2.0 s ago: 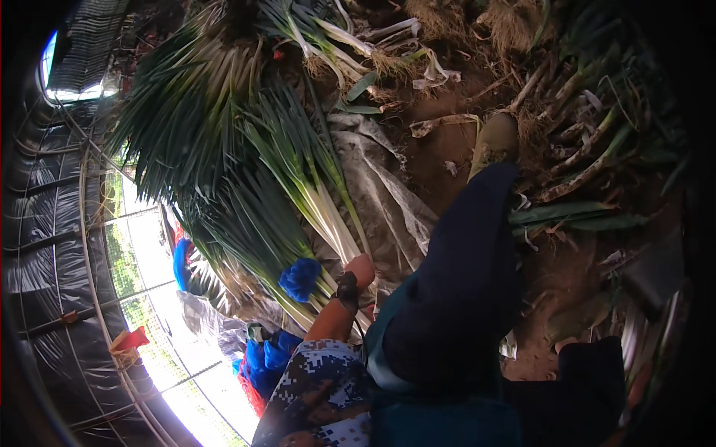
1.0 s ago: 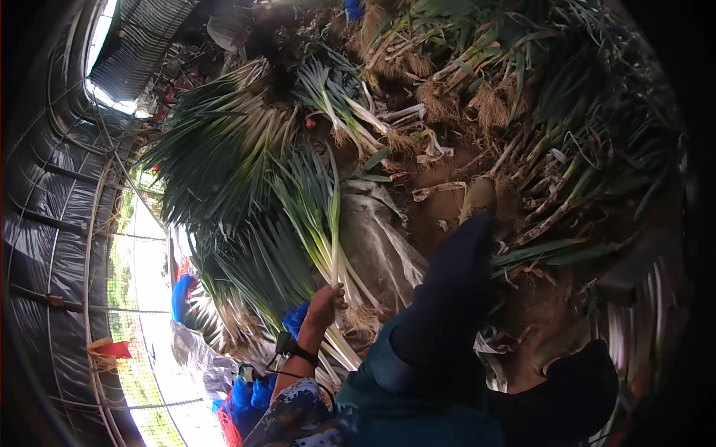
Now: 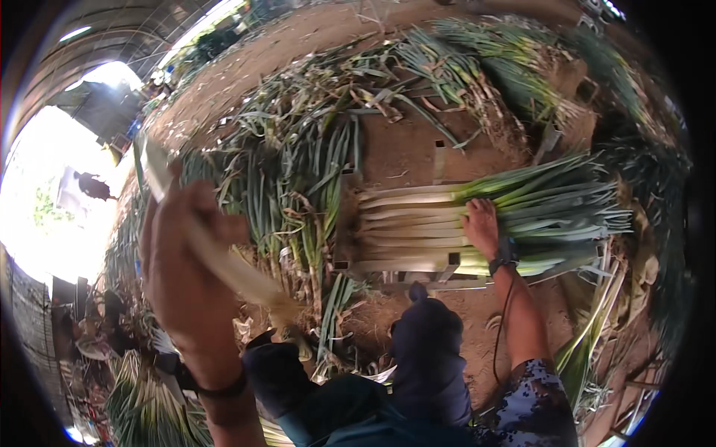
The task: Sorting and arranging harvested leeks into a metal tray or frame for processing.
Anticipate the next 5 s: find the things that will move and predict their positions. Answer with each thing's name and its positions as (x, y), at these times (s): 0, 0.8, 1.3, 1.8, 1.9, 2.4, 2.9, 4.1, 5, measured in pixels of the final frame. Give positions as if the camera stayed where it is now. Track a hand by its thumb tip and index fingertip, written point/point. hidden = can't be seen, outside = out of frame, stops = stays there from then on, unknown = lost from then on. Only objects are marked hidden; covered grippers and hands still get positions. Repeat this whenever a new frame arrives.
single trimmed leek: (192, 232) (477, 206) (454, 204) (457, 199) (457, 199) (457, 199) hidden hidden hidden
left hand: (176, 198)/(181, 164) (436, 219)/(438, 212) (407, 217)/(411, 210) (402, 219)/(398, 217) (401, 218)/(397, 214) (400, 223)/(398, 213) (398, 207)/(397, 195) (409, 209)/(392, 190) (410, 234)/(388, 212)
right hand: (463, 218)/(468, 207) (465, 224)/(469, 211) (466, 224)/(468, 210) (468, 221)/(470, 219) (470, 221)/(470, 220) (465, 218)/(467, 212) (464, 213)/(465, 212) (455, 193)/(462, 182) (459, 228)/(466, 197)

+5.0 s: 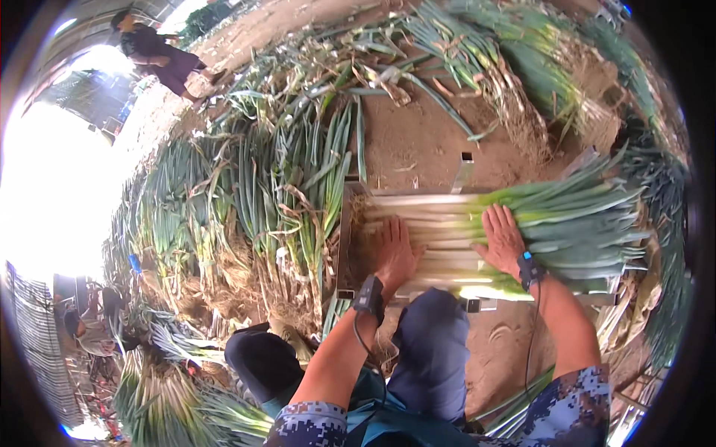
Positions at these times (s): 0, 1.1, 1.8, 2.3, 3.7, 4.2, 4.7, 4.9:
small bunch of trimmed leeks: hidden hidden hidden hidden (277, 420) (277, 416) (254, 431) (249, 434)
left hand: (420, 246)/(397, 219) (281, 339)/(275, 316) (240, 412)/(239, 407) (214, 376)/(207, 367) (325, 421)/(320, 434) (326, 421)/(324, 430) outside (288, 446)/(294, 441)
right hand: (474, 243)/(485, 209) (470, 202)/(473, 194) (493, 248)/(498, 245) (480, 255)/(490, 251) (434, 292)/(431, 278) (359, 334)/(360, 333) (287, 340)/(290, 337) (207, 387)/(211, 386)

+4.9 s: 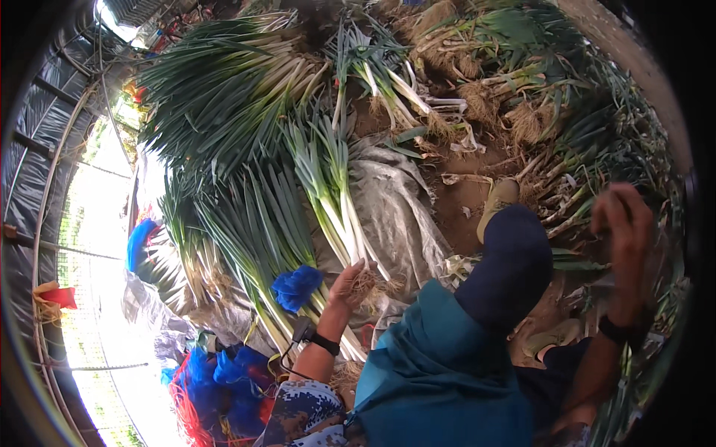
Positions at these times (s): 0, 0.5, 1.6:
small bunch of trimmed leeks: (342, 196) (361, 232) (359, 223)
left hand: (357, 259)/(371, 264) (398, 301)/(416, 298) (383, 315)/(395, 319)
right hand: (610, 198)/(605, 200) (371, 232)/(373, 243) (370, 239)/(372, 242)

